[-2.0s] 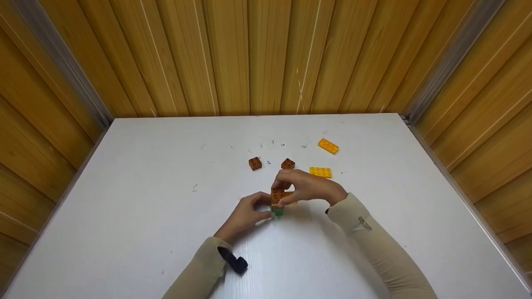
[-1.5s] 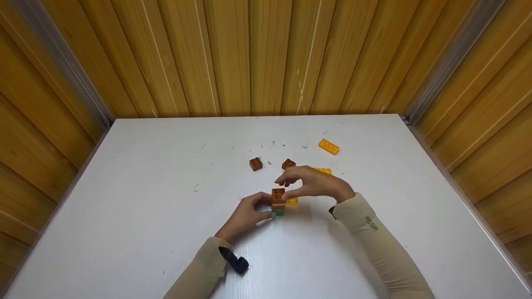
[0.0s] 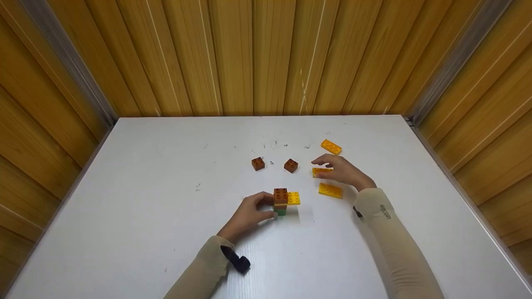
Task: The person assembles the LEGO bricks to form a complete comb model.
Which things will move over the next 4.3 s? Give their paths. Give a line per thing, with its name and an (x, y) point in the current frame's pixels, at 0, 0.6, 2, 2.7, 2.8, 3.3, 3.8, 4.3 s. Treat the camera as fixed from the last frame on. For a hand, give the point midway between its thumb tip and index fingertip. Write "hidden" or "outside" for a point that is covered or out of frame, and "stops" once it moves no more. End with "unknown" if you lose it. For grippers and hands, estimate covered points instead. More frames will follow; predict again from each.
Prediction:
flat yellow LEGO plate: (322, 173) (322, 173) (322, 174) (317, 173) (316, 173) (310, 176) (303, 179) (298, 181)
right hand: (319, 172) (323, 174) (320, 177) (316, 177) (315, 177) (308, 181) (301, 184) (296, 187)

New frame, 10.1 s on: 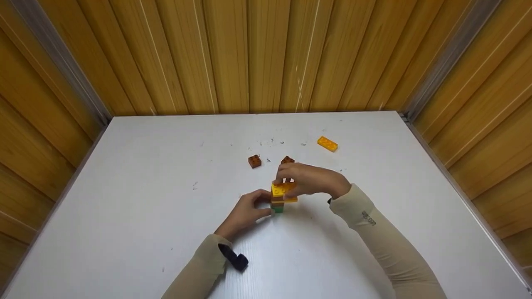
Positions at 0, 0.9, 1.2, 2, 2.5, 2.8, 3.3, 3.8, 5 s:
right hand: (285, 196) (285, 195) (285, 196) (284, 196) (285, 196) (285, 195) (284, 196) (285, 190) (290, 165)

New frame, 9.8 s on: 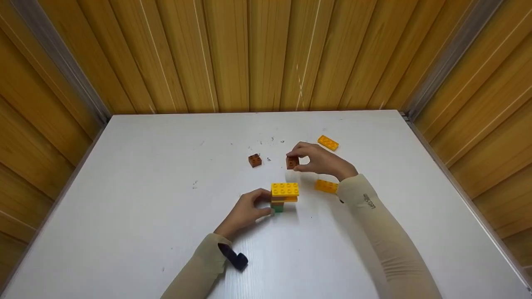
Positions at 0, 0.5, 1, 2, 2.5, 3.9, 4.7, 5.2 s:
brown square LEGO brick: (293, 163) (289, 166) (285, 172) (279, 186) stops
right hand: (295, 167) (291, 170) (287, 178) (282, 190) (282, 191) (283, 192) (282, 191) (293, 183)

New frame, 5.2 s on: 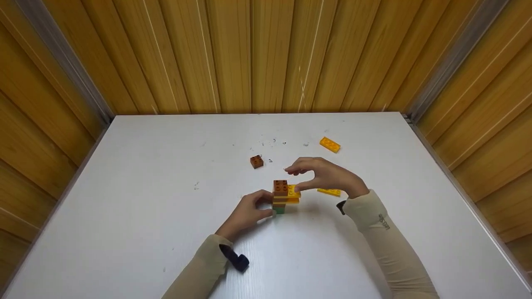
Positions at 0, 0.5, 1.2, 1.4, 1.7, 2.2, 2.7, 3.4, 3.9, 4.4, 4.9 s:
flat yellow LEGO plate: (329, 191) (329, 191) (329, 191) (329, 191) (329, 191) (329, 187) (327, 188) (322, 181) (317, 176) (311, 173) (304, 174)
right hand: (295, 185) (312, 181) (326, 183) (327, 184) (330, 187) (330, 191) (327, 191) (323, 186) (317, 181) (312, 179) (304, 179)

